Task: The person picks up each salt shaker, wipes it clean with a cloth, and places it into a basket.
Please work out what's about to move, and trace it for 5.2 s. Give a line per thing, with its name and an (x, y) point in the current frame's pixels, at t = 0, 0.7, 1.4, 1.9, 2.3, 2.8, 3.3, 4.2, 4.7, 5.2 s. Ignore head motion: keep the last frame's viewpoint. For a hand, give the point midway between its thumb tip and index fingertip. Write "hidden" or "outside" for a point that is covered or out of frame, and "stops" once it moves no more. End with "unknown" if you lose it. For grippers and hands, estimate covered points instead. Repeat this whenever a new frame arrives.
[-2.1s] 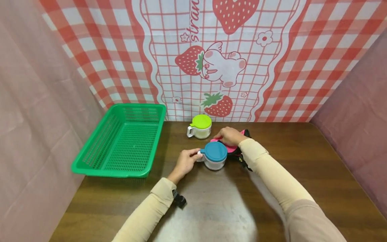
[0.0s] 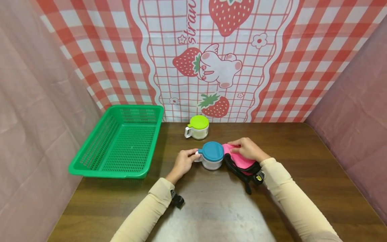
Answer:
pink cloth with black trim: (240, 161) (238, 158) (236, 154) (233, 151) (230, 149) (226, 145) (228, 146) (236, 152) (239, 157) (240, 160)
right hand: (232, 147) (231, 143) (226, 140) (222, 138) (218, 138) (213, 138) (215, 140) (224, 141) (227, 144) (230, 145)

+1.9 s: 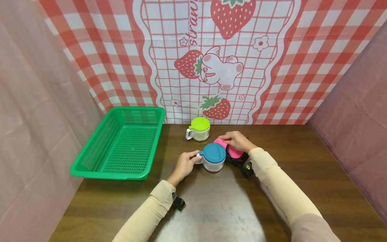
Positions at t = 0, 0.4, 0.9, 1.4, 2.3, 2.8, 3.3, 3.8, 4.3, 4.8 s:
pink cloth with black trim: (235, 153) (231, 151) (228, 147) (229, 148) (237, 154) (240, 159) (241, 162) (242, 165) (242, 169) (240, 173)
right hand: (223, 140) (219, 140) (214, 140) (216, 141) (225, 143) (228, 145) (232, 147) (234, 149) (235, 152) (235, 155)

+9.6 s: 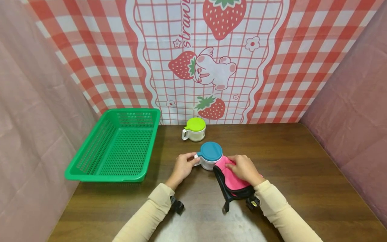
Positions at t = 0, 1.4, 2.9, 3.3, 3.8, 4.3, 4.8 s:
salt shaker with blue lid: (210, 156) (211, 156) (207, 152) (204, 145) (198, 138) (188, 129) (176, 123)
left hand: (202, 155) (204, 156) (199, 151) (195, 144) (189, 136) (179, 127) (166, 121)

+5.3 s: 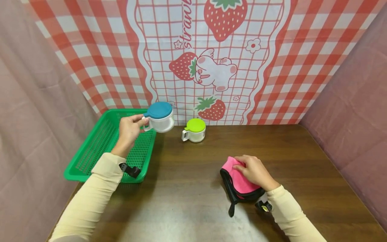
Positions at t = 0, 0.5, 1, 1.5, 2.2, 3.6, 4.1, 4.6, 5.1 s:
salt shaker with blue lid: (160, 117) (150, 114) (140, 113) (133, 115) (131, 117) (125, 127) (122, 128) stops
left hand: (151, 116) (140, 114) (131, 113) (126, 115) (124, 119) (120, 128) (117, 130) stops

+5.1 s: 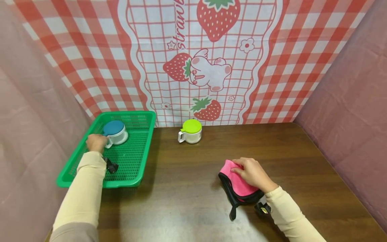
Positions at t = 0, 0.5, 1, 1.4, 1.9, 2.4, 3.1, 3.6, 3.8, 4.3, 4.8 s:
left hand: (110, 136) (107, 128) (113, 119) (121, 111) (133, 106) (143, 105) (158, 109) (166, 112) (168, 114) (173, 118) (179, 122)

